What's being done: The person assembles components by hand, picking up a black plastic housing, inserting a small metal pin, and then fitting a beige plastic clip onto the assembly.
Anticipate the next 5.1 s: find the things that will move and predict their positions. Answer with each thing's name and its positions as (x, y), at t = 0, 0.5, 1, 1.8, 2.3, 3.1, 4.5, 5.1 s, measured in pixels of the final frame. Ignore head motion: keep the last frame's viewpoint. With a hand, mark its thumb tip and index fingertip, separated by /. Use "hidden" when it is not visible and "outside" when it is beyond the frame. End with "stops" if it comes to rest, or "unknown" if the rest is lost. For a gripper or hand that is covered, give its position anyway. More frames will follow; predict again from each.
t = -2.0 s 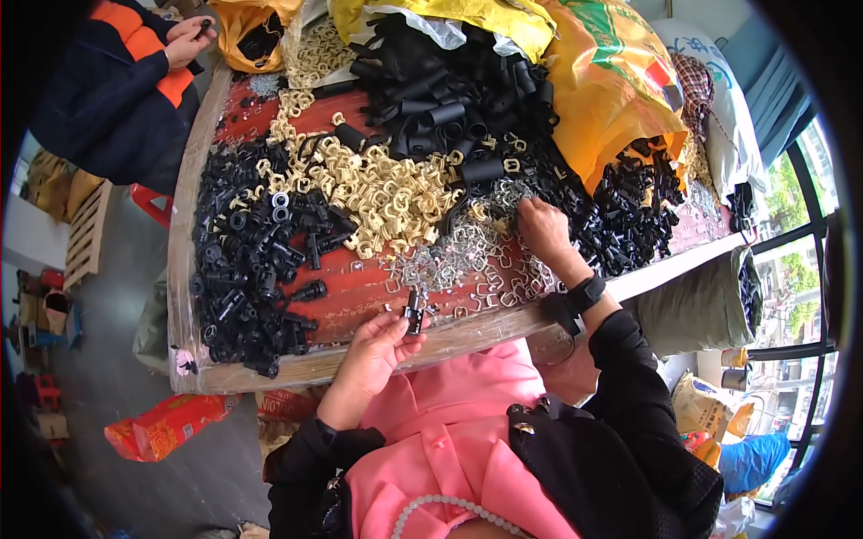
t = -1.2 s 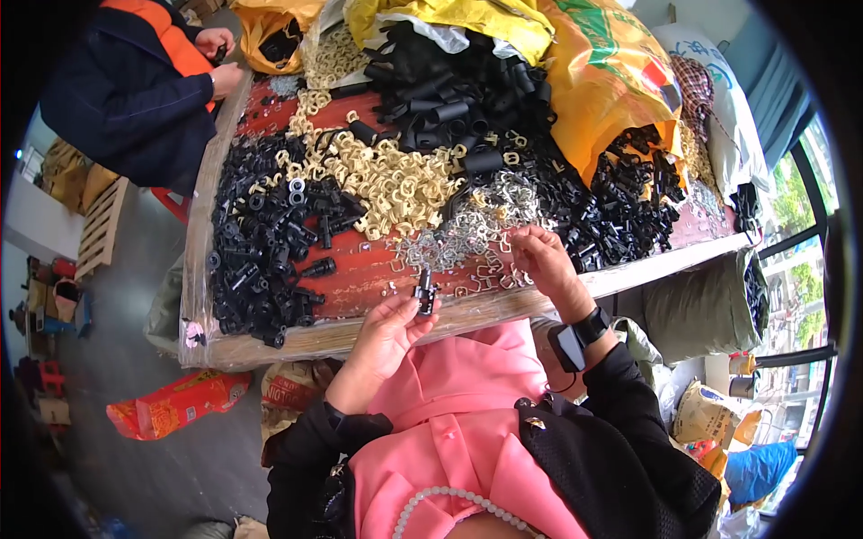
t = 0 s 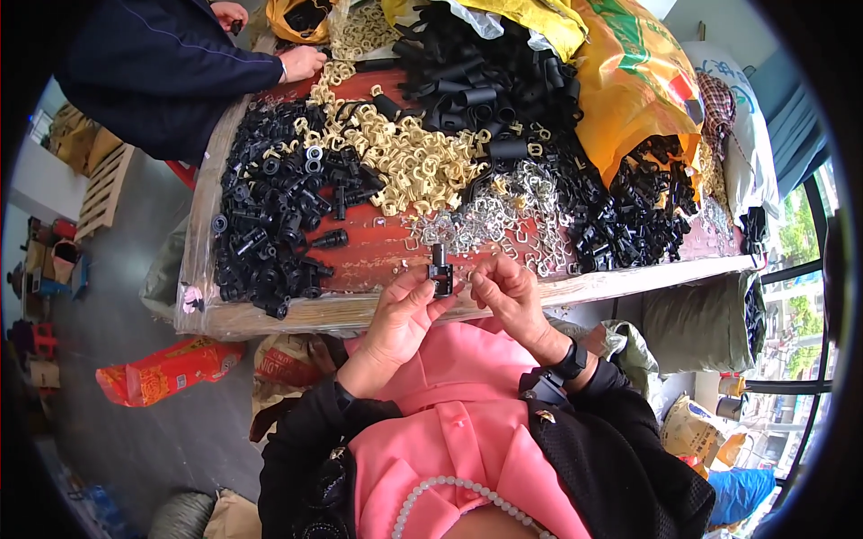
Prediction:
beige plastic clip: hidden hidden hidden hidden (504, 187) (485, 256) (464, 293) hidden
left hand: (426, 285)/(439, 270) (420, 278)/(433, 263) (434, 294)/(448, 279) (439, 292)/(450, 285) (435, 287)/(445, 282) (437, 294)/(446, 290) (446, 298)/(451, 286) (448, 297)/(455, 288)
right hand: (473, 279)/(476, 284) (467, 273)/(466, 278) (472, 287)/(477, 284) (463, 299)/(468, 294) (510, 202)/(515, 194) (492, 258)/(482, 253) (455, 308)/(465, 291) (458, 311)/(462, 296)

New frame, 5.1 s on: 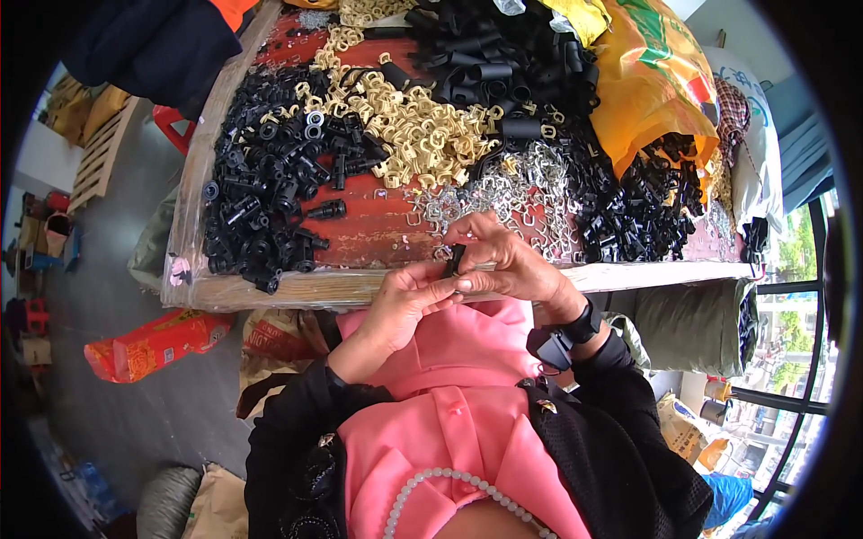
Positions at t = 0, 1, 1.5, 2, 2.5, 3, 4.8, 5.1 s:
black plastic housing: (454, 264) (446, 264) (427, 254) (409, 244) (424, 259) (434, 248) (437, 268) (446, 274)
black cylindrical sleeve: (520, 128) (520, 128) (520, 128) (520, 128) (520, 128) (520, 128) (558, 149) (622, 162)
beige plastic clip: hidden (443, 268) (425, 259) (408, 250) (423, 264) (434, 257) (434, 275) (442, 283)
small black plastic insert: hidden hidden hidden hidden (542, 215) (462, 253) hidden hidden
left hand: (451, 279)/(457, 269) (435, 269)/(445, 268) unknown
right hand: (461, 295)/(465, 278) (459, 267)/(445, 247) (538, 234)/(539, 223) (579, 196)/(583, 193) (551, 212)/(547, 203) (473, 252)/(470, 238) (554, 166)/(564, 143) (638, 176)/(625, 160)

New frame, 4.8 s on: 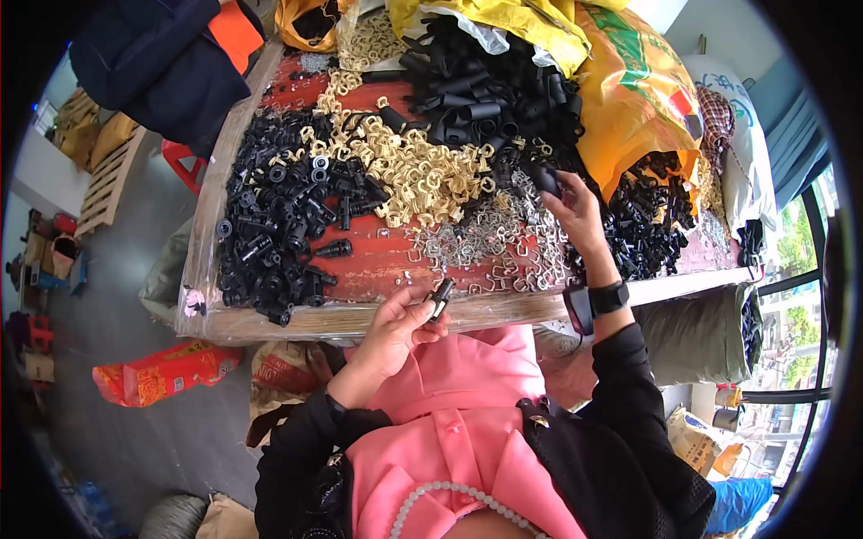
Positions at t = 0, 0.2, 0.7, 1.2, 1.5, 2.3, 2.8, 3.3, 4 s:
black plastic housing: (438, 300) (446, 306) (442, 295) (449, 302) (457, 315) hidden hidden hidden hidden
black cylindrical sleeve: (547, 182) (605, 188) (520, 255) (481, 295) (480, 315) (470, 312) (484, 347) (455, 337) (467, 333)
left hand: (425, 302)/(436, 296) (433, 310)/(442, 301) (428, 299)/(439, 289) (439, 301)/(449, 293) (445, 312)/(454, 303) (450, 306)/(456, 297) (464, 327)/(463, 298) (431, 252)/(455, 241) (469, 288)/(467, 235)
right hand: (544, 198)/(553, 175) (622, 201)/(609, 186) (519, 255)/(517, 240) (480, 315)/(469, 279) (482, 329)/(472, 298) (464, 335)/(457, 290) (479, 386)/(446, 320) (452, 362)/(431, 310) (467, 347)/(452, 319)

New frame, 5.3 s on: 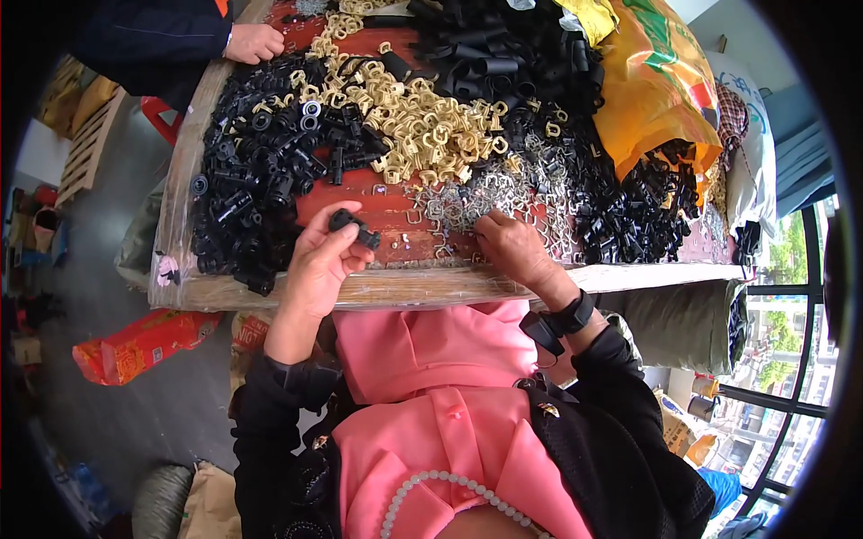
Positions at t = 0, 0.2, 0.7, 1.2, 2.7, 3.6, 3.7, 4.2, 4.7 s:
black plastic housing: (355, 230) (379, 243) (407, 247) (448, 259) (463, 285) (462, 278) (463, 280) (464, 273) (462, 268)
left hand: (351, 227)/(352, 212) (371, 240)/(373, 228) (395, 237)/(400, 236) (427, 252)/(440, 248) (444, 284)/(458, 280) (439, 278)/(455, 277) (440, 279)/(456, 278) (441, 273)/(461, 267) (442, 270)/(458, 262)
right hand: (485, 236)/(487, 232) (484, 238)/(486, 232) (481, 256)/(480, 246) (456, 275)/(461, 269) (500, 274)/(503, 268) (551, 224)/(551, 224) (554, 226)/(553, 226) (491, 271)/(489, 264) (481, 302)/(481, 273)

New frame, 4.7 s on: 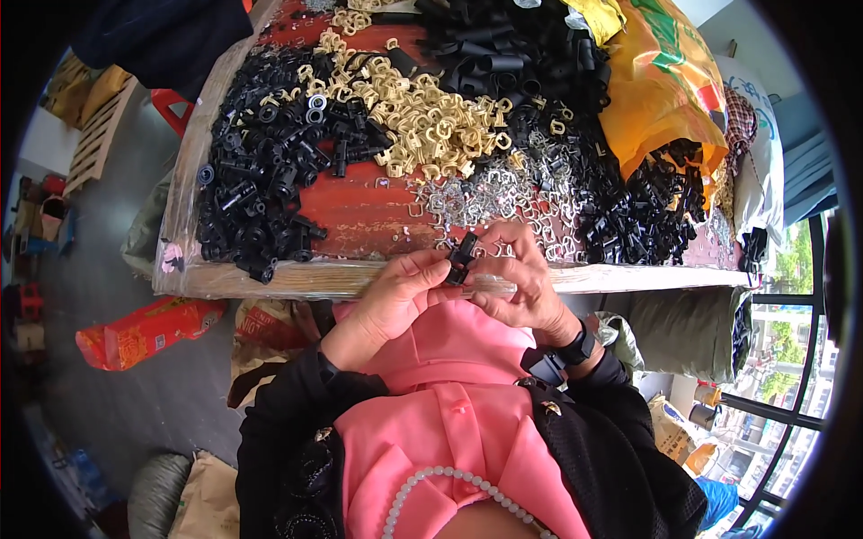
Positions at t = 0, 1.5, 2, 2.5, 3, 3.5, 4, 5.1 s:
silver metal clip: hidden hidden (473, 279) (467, 260) (474, 273) hidden hidden hidden
left hand: (440, 263)/(457, 255) (441, 270)/(456, 262) (439, 276)/(449, 266) (430, 262)/(439, 252) (443, 278)/(454, 264) (445, 276)/(459, 264) (447, 279)/(459, 268) (428, 263)/(442, 262)
right hand: (479, 295)/(479, 267) (473, 297)/(478, 267) (476, 288)/(485, 281) (477, 266)/(480, 265) (488, 276)/(491, 271) (478, 282)/(483, 274) (477, 293)/(480, 284) (503, 146)/(505, 137)

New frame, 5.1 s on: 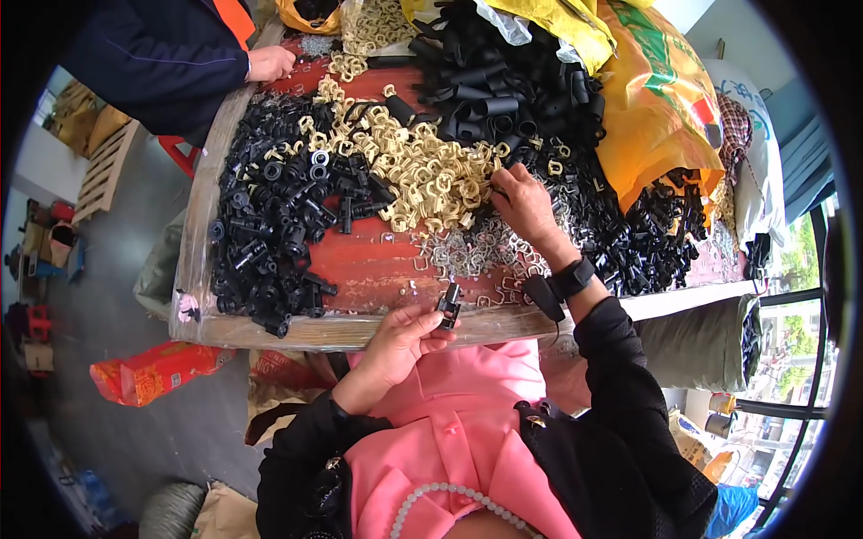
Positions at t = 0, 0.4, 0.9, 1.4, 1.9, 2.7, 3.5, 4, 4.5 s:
black plastic housing: (448, 307) (451, 306) (463, 318) (455, 323) (460, 328) (451, 308) (455, 314) (451, 305) (473, 321)
beige plastic clip: hidden (514, 221) (475, 313) (456, 319) (457, 326) (450, 313) (455, 322) (449, 310) hidden
small black plastic insert: hidden hidden hidden hidden hidden (543, 226) (508, 295) (460, 313) hidden
left hand: (433, 314)/(446, 311) (435, 314)/(446, 311) (444, 325)/(458, 320) (438, 318)/(456, 314) (438, 320)/(457, 324) (441, 311)/(453, 310) (447, 325)/(453, 315) (445, 314)/(452, 305) (453, 328)/(468, 330)
right hand: (500, 189)/(501, 180) (517, 224)/(522, 220) (490, 316)/(491, 306) (468, 320)/(465, 314) (469, 328)/(463, 318) (548, 233)/(551, 224) (517, 298)/(517, 294) (463, 322)/(467, 310) (471, 341)/(471, 320)

